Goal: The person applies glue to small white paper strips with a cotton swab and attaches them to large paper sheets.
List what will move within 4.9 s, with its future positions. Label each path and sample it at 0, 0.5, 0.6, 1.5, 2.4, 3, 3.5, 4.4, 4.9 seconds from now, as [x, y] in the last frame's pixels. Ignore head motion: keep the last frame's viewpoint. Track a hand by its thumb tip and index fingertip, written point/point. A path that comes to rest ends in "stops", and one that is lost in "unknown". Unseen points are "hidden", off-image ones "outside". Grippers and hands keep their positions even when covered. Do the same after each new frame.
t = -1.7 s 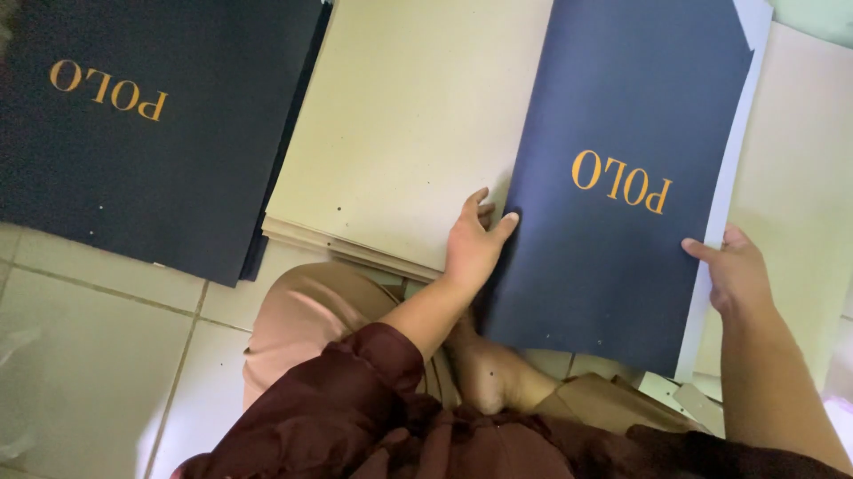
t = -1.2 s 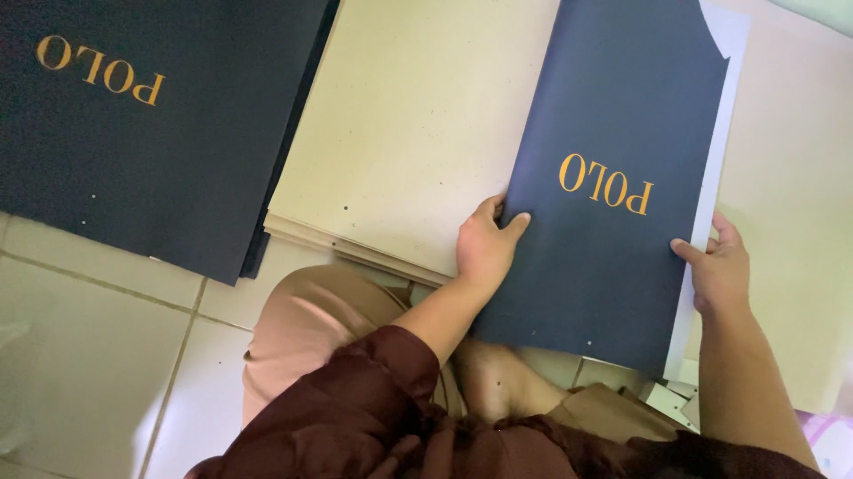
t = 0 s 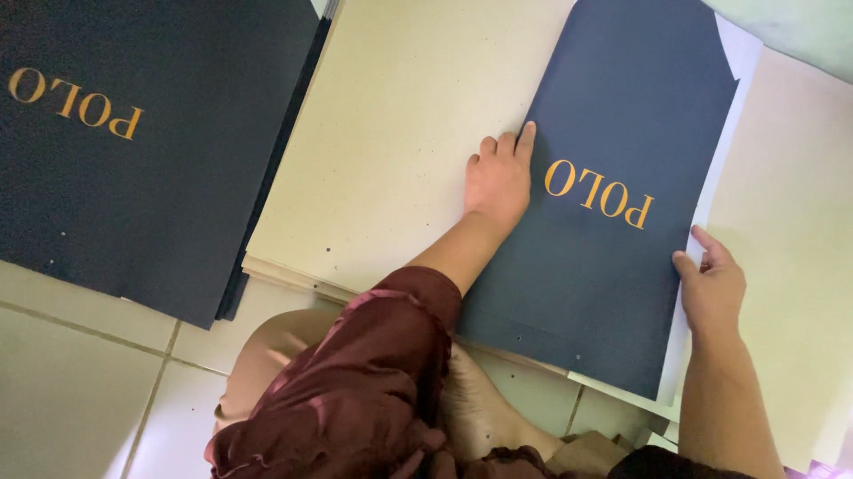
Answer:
navy POLO paper bag sheet: [629, 204] [632, 207] [631, 207] [635, 202] [642, 193] [646, 202] [638, 196] [642, 206] [641, 213]
left hand: [509, 171]/[526, 123] [526, 157]/[528, 128] [527, 161]/[525, 134] [527, 167]/[528, 138] [531, 176]/[532, 143] [530, 174]/[533, 145] [529, 173]/[532, 145] [514, 166]/[537, 153] [560, 106]/[554, 121]
right hand: [681, 254]/[694, 229] [632, 174]/[662, 146] [570, 140]/[598, 98] [553, 74]/[575, 29] [566, 27]/outside [587, 16]/[591, 8] [578, 49]/[575, 22] [566, 121]/[551, 95] [549, 155]/[540, 113]

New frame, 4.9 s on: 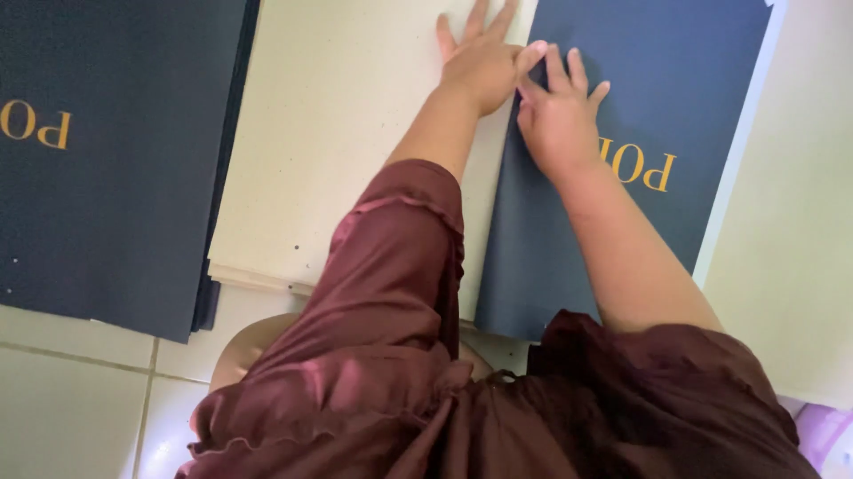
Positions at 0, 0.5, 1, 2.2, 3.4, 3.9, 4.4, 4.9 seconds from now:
navy POLO paper bag sheet: [642, 162] [653, 167] [654, 181] [657, 207] [651, 199] [642, 190] [636, 212] [622, 203]
left hand: [542, 44]/[537, 64] [539, 101]/[554, 38] [525, 115]/[524, 69] [508, 216]/[514, 154] [465, 212]/[448, 177] [619, 317]/[629, 259] stops
right hand: [535, 106]/[521, 56] [527, 189]/[504, 154] [512, 251]/[492, 221] [511, 370]/[485, 344] [776, 356]/[748, 341] [797, 381]/[812, 372] [753, 401]/[789, 371] [741, 369]/[764, 352]

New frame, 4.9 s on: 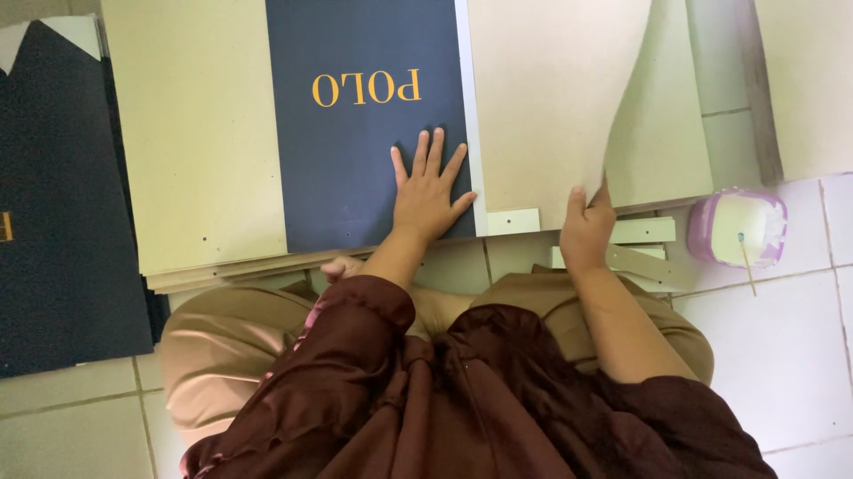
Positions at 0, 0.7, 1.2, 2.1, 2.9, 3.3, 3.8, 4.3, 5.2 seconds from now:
left hand: [477, 194]/[464, 147] [474, 193]/[481, 159] [493, 210]/[510, 180] [479, 165]/[467, 171] [465, 169]/[465, 137] [469, 171]/[476, 151] [475, 172]/[481, 160] stops
right hand: [576, 188]/[594, 168] [626, 197]/[629, 194] [555, 213]/[553, 164] [534, 182]/[545, 144] [526, 165]/[541, 124] [529, 164]/[544, 122] [531, 168]/[545, 124] [532, 159]/[543, 113] [530, 84]/[537, 47]

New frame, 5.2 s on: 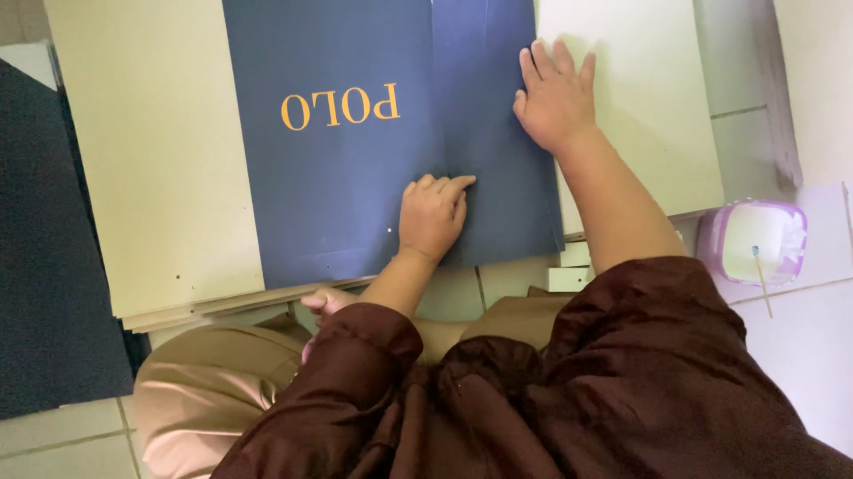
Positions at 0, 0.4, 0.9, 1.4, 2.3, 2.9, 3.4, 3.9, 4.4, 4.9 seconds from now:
navy POLO paper bag sheet: [399, 110] [398, 108] [396, 109] [395, 108] [397, 87] [393, 82] [394, 80] [393, 72] [423, 90] [417, 88]
left hand: [457, 191]/[470, 181] [462, 192]/[468, 182] [461, 190]/[468, 181] [460, 192]/[467, 183] [458, 181]/[472, 174] [459, 176]/[472, 170] [461, 173]/[472, 165] [485, 153]/[466, 109] [543, 89]/[553, 67] [518, 5]/outside
right hand: [519, 92]/[525, 50] [539, 175]/[535, 135] [562, 303]/[546, 269] [535, 196]/[540, 151] [523, 32]/outside outside outside [530, 5]/[532, 4] [630, 90]/[625, 71] [623, 90]/[608, 58]

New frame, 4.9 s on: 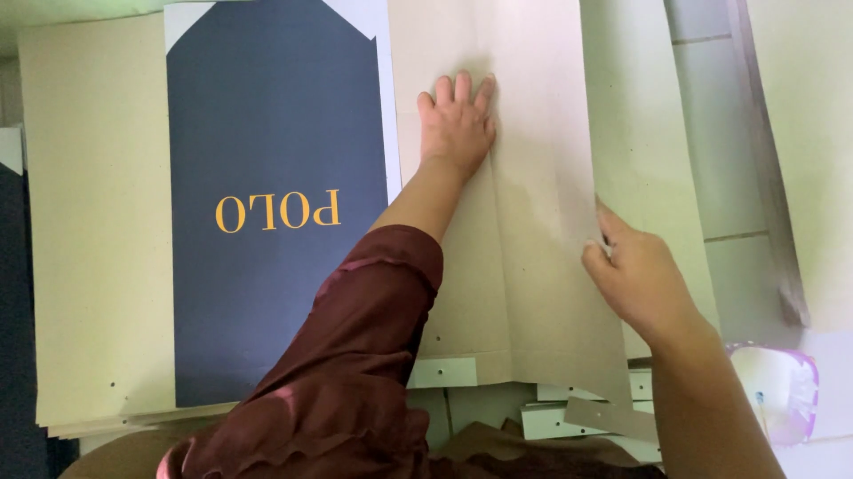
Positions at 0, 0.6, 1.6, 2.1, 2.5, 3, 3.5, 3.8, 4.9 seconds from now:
navy POLO paper bag sheet: [373, 202] [335, 199] [343, 201] [342, 201] [344, 200] [344, 201] [345, 200] [340, 203] [333, 206]
left hand: [491, 117]/[488, 77] [334, 86]/[423, 88] [424, 169]/[381, 116] [423, 173]/[379, 118] [420, 165]/[380, 106] [417, 168]/[379, 111] [422, 173]/[368, 111] [489, 155]/[499, 124] [490, 71]/[487, 32]
right hand: [593, 242]/[579, 197] [458, 271]/[453, 197] [482, 213]/[510, 165] [480, 143]/[489, 142] [489, 137]/[514, 172] [490, 143]/[525, 171] [499, 147]/[507, 155] [495, 147]/[500, 164] [490, 147]/[497, 170]

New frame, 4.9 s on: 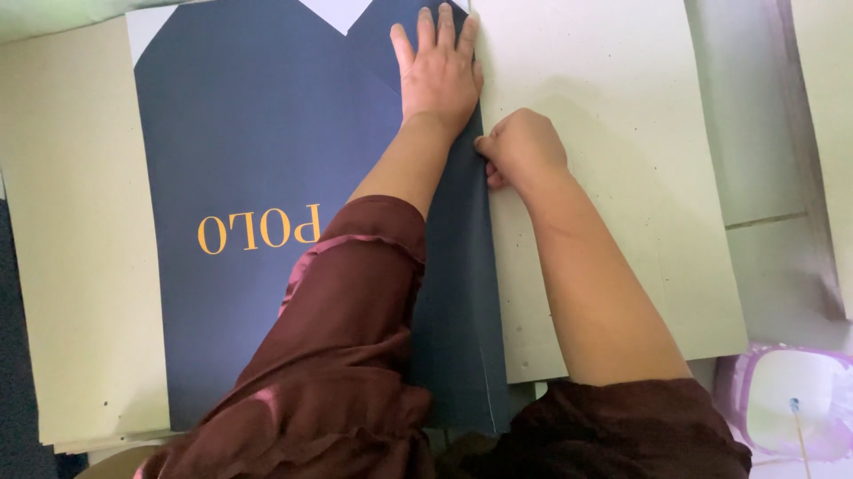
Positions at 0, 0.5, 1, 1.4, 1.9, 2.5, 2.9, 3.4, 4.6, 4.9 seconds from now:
navy POLO paper bag sheet: [323, 217] [319, 218] [315, 221] [325, 222] [329, 228] [321, 231] [324, 238] [310, 240] outside outside
left hand: [477, 58]/[471, 14] [475, 22]/outside outside [482, 140]/[472, 95] [480, 145]/[468, 99] [494, 214]/[470, 163] [497, 217]/[473, 166] [375, 228]/[349, 182] outside outside
right hand: [481, 143]/[489, 168] [481, 146]/[489, 170] [480, 142]/[487, 170] [486, 157]/[493, 173] [496, 266]/[504, 286] [497, 297]/[506, 317] [510, 365]/[515, 387] [527, 369]/[526, 378] outside outside

